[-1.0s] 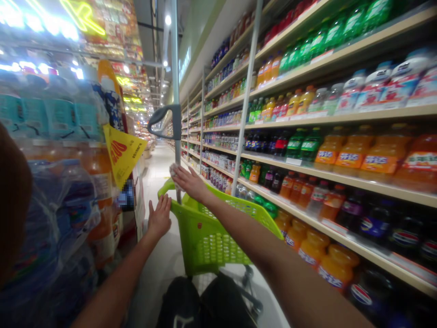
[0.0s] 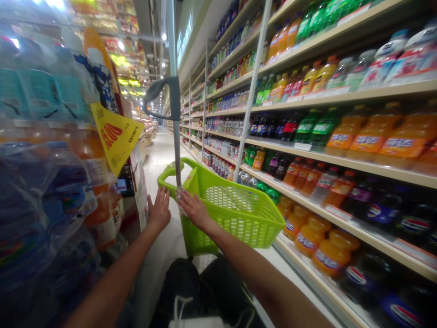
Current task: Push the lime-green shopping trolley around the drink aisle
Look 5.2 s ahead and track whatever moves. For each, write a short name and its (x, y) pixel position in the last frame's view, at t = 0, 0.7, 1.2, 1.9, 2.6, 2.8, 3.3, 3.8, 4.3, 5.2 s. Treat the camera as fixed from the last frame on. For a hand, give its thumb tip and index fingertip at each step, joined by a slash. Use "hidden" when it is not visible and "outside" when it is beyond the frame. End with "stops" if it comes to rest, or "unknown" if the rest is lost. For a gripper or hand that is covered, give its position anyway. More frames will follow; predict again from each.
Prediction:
white cleaning wipe: (180, 196) (188, 203) (200, 202) (216, 204) (232, 214) (236, 226) (241, 221) (255, 217) (268, 222) (255, 224)
left hand: (165, 211)/(169, 192) (173, 234)/(175, 214) (185, 234)/(186, 213) (204, 231)/(207, 211) (223, 229)/(227, 212) (226, 234)/(230, 218) (232, 233)/(238, 216) (237, 230)/(243, 213) (250, 235)/(257, 221) (242, 231)/(249, 218)
right hand: (183, 208)/(177, 201) (191, 212)/(185, 204) (201, 214)/(197, 204) (217, 213)/(213, 203) (233, 223)/(230, 214) (237, 235)/(232, 226) (242, 230)/(237, 222) (253, 226)/(251, 215) (267, 234)/(265, 222) (255, 232)/(251, 221)

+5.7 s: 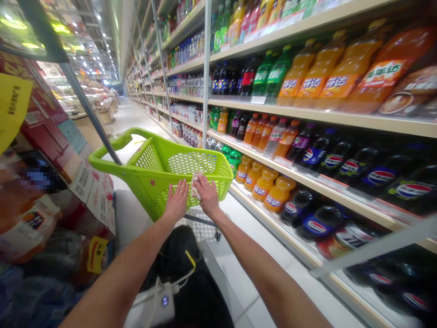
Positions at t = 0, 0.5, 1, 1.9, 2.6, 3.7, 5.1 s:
lime-green shopping trolley: (165, 173) (165, 173) (165, 173) (165, 173) (165, 173) (167, 179) (161, 186)
white cleaning wipe: (196, 183) (185, 188) (180, 202) (151, 181) (130, 179) (130, 171) (173, 190)
left hand: (183, 200)/(189, 184) (175, 205)/(180, 190) (166, 210)/(171, 194) (142, 205)/(146, 187) (125, 208)/(127, 188) (119, 183)/(124, 166) (116, 197)/(125, 180)
right hand: (196, 193)/(193, 183) (186, 199)/(184, 188) (180, 208)/(176, 200) (155, 192)/(149, 184) (134, 190)/(127, 182) (133, 175)/(127, 166) (178, 191)/(172, 184)

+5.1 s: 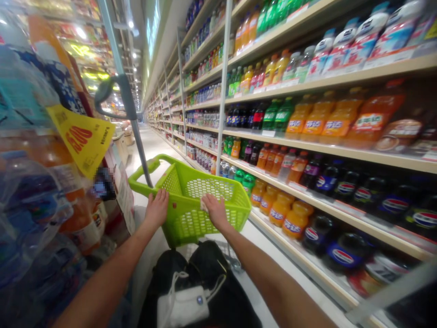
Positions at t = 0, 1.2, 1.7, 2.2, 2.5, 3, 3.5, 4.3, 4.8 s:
lime-green shopping trolley: (193, 200) (195, 205) (197, 212) (198, 207) (197, 206) (197, 207) (200, 206) (195, 200) (195, 198)
white cleaning wipe: (203, 204) (206, 208) (145, 148) (148, 179) (148, 170) (168, 198) (193, 202) (200, 206) (208, 207)
left hand: (163, 205)/(168, 193) (163, 207)/(165, 192) (151, 203)/(147, 187) (151, 205)/(149, 187) (151, 206)/(149, 188) (153, 204)/(154, 189) (165, 205)/(169, 191) (187, 215)/(191, 200) (204, 216)/(205, 201)
right hand: (208, 205)/(202, 199) (209, 208)/(204, 200) (147, 157)/(141, 145) (155, 190)/(145, 186) (154, 183)/(145, 177) (170, 202)/(165, 194) (194, 204)/(190, 197) (205, 209)/(199, 200) (205, 212)/(206, 199)

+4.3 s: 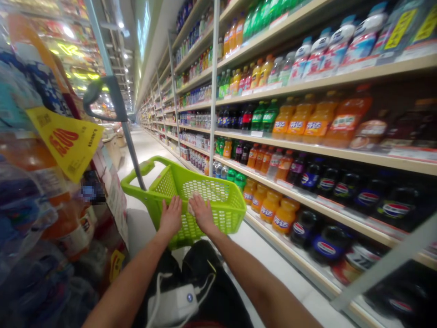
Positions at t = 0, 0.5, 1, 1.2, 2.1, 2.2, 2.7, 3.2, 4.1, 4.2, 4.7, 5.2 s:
white cleaning wipe: (191, 206) (199, 207) (218, 203) (217, 200) (219, 202) (220, 202) (213, 198) (193, 199) (158, 192) (156, 191) (166, 196) (165, 190)
left hand: (177, 215)/(182, 201) (194, 216)/(196, 202) (188, 215)/(192, 200) (199, 216)/(202, 201) (184, 212)/(187, 196) (179, 210)/(183, 195) (169, 205)/(168, 191) (163, 206)/(163, 192) (145, 195)/(145, 187) (145, 196)/(145, 188) (154, 195)/(152, 189) (150, 203)/(153, 186)
right hand: (196, 209)/(190, 201) (196, 212)/(197, 200) (217, 208)/(213, 200) (214, 209)/(212, 200) (224, 211)/(217, 202) (226, 209)/(219, 200) (215, 204)/(210, 197) (201, 205)/(192, 197) (162, 197)/(156, 188) (160, 197)/(154, 190) (168, 209)/(160, 203) (168, 205)/(159, 200)

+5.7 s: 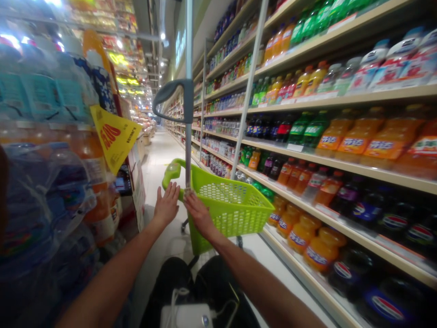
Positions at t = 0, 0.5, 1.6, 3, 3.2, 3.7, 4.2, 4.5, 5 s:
lime-green shopping trolley: (216, 203) (216, 203) (215, 203) (214, 200) (210, 200) (207, 200) (210, 200) (212, 203) (212, 204)
white cleaning wipe: (187, 193) (188, 192) (180, 162) (206, 190) (207, 193) (214, 197) (216, 192) (232, 191) (223, 185)
left hand: (176, 204)/(180, 187) (176, 204)/(180, 187) (177, 196)/(180, 187) (196, 201)/(195, 186) (190, 200)/(187, 186) (195, 196)/(193, 186) (205, 196)/(198, 184) (198, 197)/(193, 185) (198, 201)/(196, 187)
right hand: (190, 213)/(182, 206) (191, 211)/(184, 204) (183, 181)/(174, 173) (210, 203)/(201, 195) (210, 199)/(204, 189) (218, 200)/(211, 190) (216, 201)/(210, 191) (231, 199)/(226, 188) (221, 196)/(216, 185)

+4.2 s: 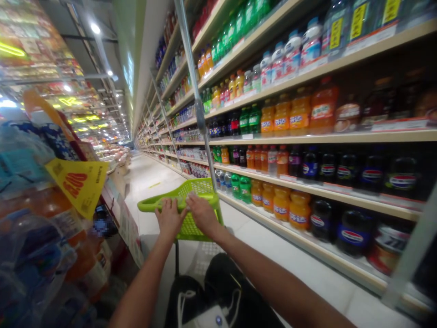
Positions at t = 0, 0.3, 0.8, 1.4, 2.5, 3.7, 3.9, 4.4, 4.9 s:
white cleaning wipe: (189, 200) (203, 194) (194, 192) (181, 198) hidden (163, 215) (186, 208) (180, 208) (178, 208)
left hand: (183, 207)/(175, 199) (177, 210)/(170, 201) (178, 214)/(174, 202) (175, 219)/(169, 205) unknown
right hand: (192, 208)/(185, 201) (204, 202)/(197, 194) (196, 201)/(189, 194) (185, 205)/(177, 197) (207, 209)/(200, 195) (221, 207)/(217, 193) (220, 210)/(215, 195) stops

